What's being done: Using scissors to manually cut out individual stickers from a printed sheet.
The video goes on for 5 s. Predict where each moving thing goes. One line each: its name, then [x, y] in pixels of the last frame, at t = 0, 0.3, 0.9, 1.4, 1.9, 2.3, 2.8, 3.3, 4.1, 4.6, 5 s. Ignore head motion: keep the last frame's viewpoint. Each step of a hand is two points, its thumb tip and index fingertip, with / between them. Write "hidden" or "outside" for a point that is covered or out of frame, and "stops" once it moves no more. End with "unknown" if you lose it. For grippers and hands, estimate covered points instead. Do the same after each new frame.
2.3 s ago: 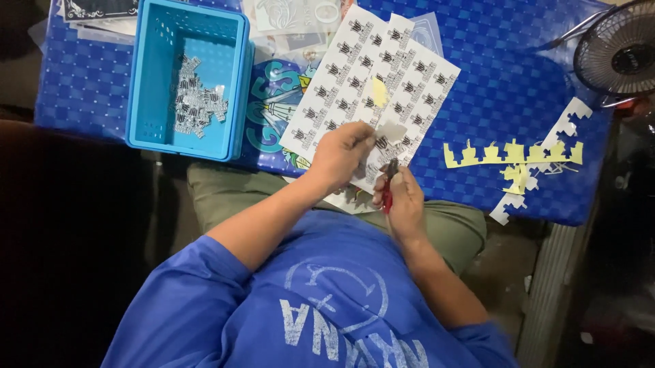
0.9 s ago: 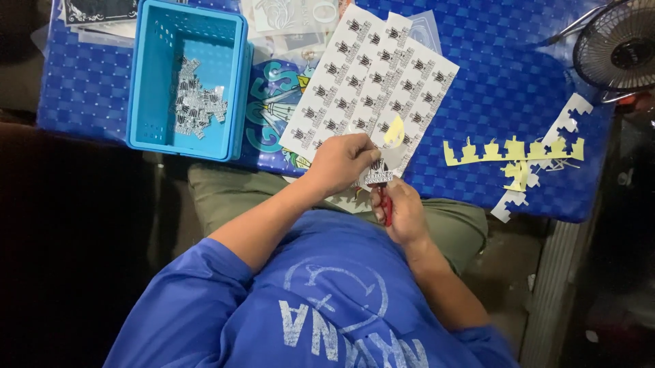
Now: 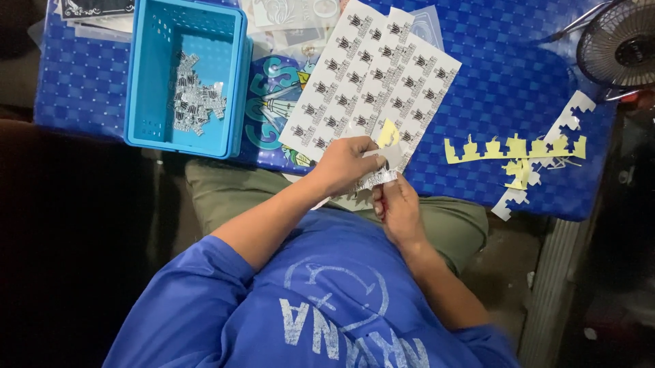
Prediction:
red-handled scissors: [385, 194] [383, 196] [385, 196] [390, 191] [390, 193] [394, 194] [394, 193] [387, 198] [387, 194] [389, 169] [392, 194]
right hand: [388, 176]/[376, 188] [387, 180]/[376, 187] [388, 181]/[372, 186] [396, 180]/[375, 183] [394, 179]/[377, 194] [399, 180]/[387, 185] [401, 182]/[389, 183] [388, 179]/[375, 194] [388, 179]/[379, 193] [396, 179]/[388, 186] [395, 182]/[375, 185]

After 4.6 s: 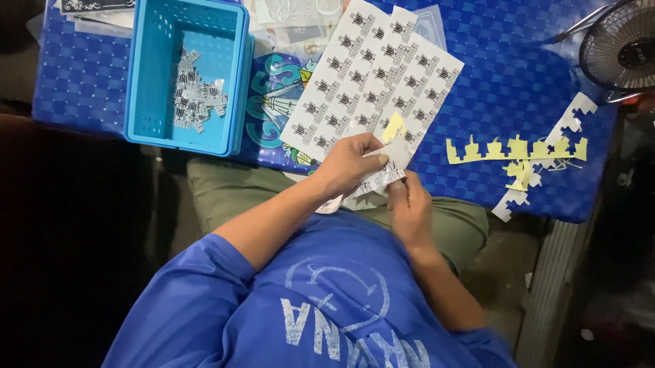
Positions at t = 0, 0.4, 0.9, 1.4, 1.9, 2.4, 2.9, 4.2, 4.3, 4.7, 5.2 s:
red-handled scissors: [391, 169] [393, 194] [393, 195] [394, 195] [394, 196] [393, 194] [390, 194] [389, 169] stops
left hand: [386, 158]/[386, 155] [378, 155]/[379, 150] [380, 157]/[381, 153] [380, 157]/[381, 151] [379, 158]/[381, 153] [380, 160]/[382, 155] [382, 162]/[381, 158] [383, 162]/[381, 169] stops

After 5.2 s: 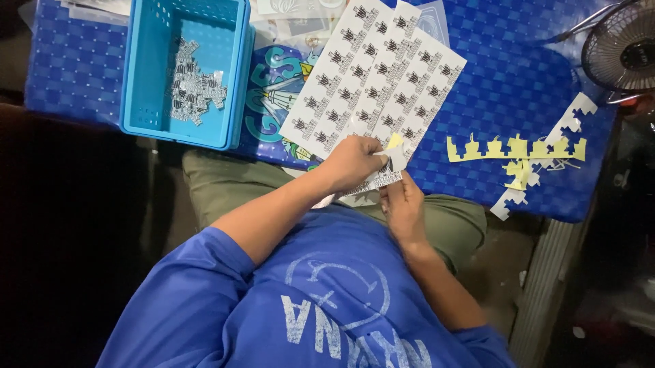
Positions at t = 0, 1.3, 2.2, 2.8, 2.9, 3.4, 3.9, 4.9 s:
red-handled scissors: [389, 167] [385, 184] [385, 168] [385, 169] [385, 168] [387, 168] stops
left hand: [382, 159]/[381, 167] [379, 151]/[378, 153] [380, 155]/[379, 159] [378, 156]/[377, 161] [378, 156]/[376, 160] [381, 157]/[379, 162] stops

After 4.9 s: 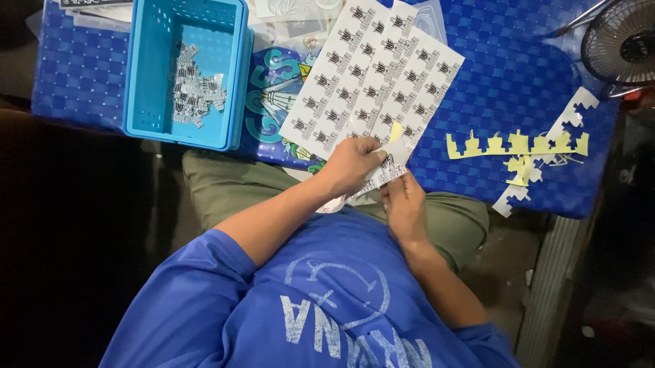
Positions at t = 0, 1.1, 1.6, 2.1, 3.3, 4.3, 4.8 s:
red-handled scissors: [390, 166] [391, 166] [386, 170] [397, 165] [386, 180] [378, 176] [379, 176]
printed sticker strip with yellow backing: [377, 177] [377, 177] [369, 176] [376, 149] [349, 128] [354, 136] [356, 138]
left hand: [381, 153]/[383, 157] [381, 154]/[383, 158] [374, 160]/[378, 161] [372, 172]/[365, 180] [363, 152]/[343, 168] [367, 161]/[350, 166] [369, 161]/[352, 167]
right hand: [395, 179]/[385, 189] [395, 177]/[386, 189] [392, 178]/[381, 191] [402, 171]/[391, 187] [389, 181]/[374, 178] [384, 181]/[370, 187] [386, 180]/[372, 186]

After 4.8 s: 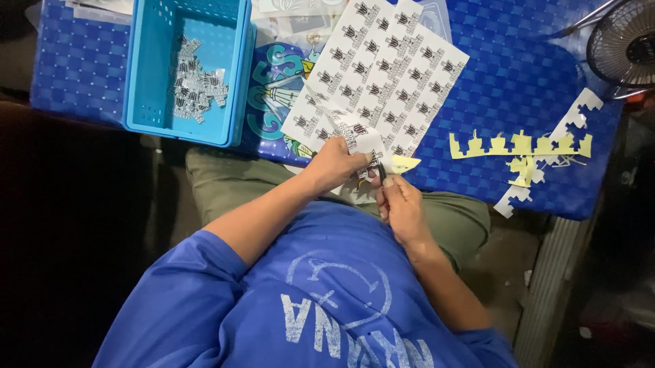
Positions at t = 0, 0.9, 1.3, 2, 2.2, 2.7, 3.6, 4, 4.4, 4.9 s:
red-handled scissors: [382, 175] [381, 175] [382, 175] [382, 175] [382, 174] [383, 174] [381, 176] [402, 172] [410, 175] [405, 177]
printed sticker strip with yellow backing: [359, 136] [359, 135] [360, 135] [359, 136] [360, 137] [360, 136] [358, 136] [352, 132] [366, 157] [387, 162]
left hand: [371, 160]/[354, 166] [370, 160]/[353, 165] [371, 161]/[354, 168] [369, 162]/[352, 172] [372, 164]/[357, 175] [374, 160]/[356, 172] [373, 162]/[355, 170] [371, 145]/[369, 163] [392, 180]/[383, 193] [379, 171]/[378, 147]
right hand: [388, 179]/[374, 185] [386, 179]/[373, 185] [388, 178]/[374, 186] [388, 179]/[374, 187] [388, 180]/[374, 186] [387, 179]/[374, 185] [387, 180]/[373, 186] [391, 182]/[387, 179] [394, 176]/[397, 178] [391, 177]/[390, 178]

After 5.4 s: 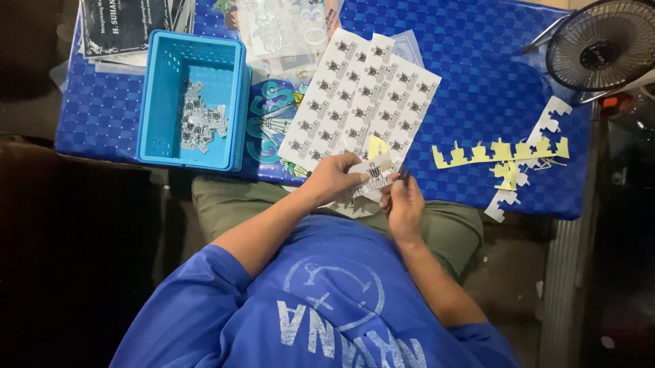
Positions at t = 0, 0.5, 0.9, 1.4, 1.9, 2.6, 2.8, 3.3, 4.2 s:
red-handled scissors: [400, 179] [384, 205] [384, 208] [387, 200] [384, 207] [380, 206] stops
left hand: [367, 181]/[364, 175] [362, 173]/[365, 172] [364, 170]/[365, 171] [360, 164]/[361, 168] [364, 175]/[366, 174] [363, 177]/[366, 173] [367, 178]/[369, 173] stops
right hand: [397, 180]/[389, 182] [389, 186]/[376, 190] [388, 188]/[377, 202] [392, 185]/[378, 196] [382, 188]/[376, 206] stops

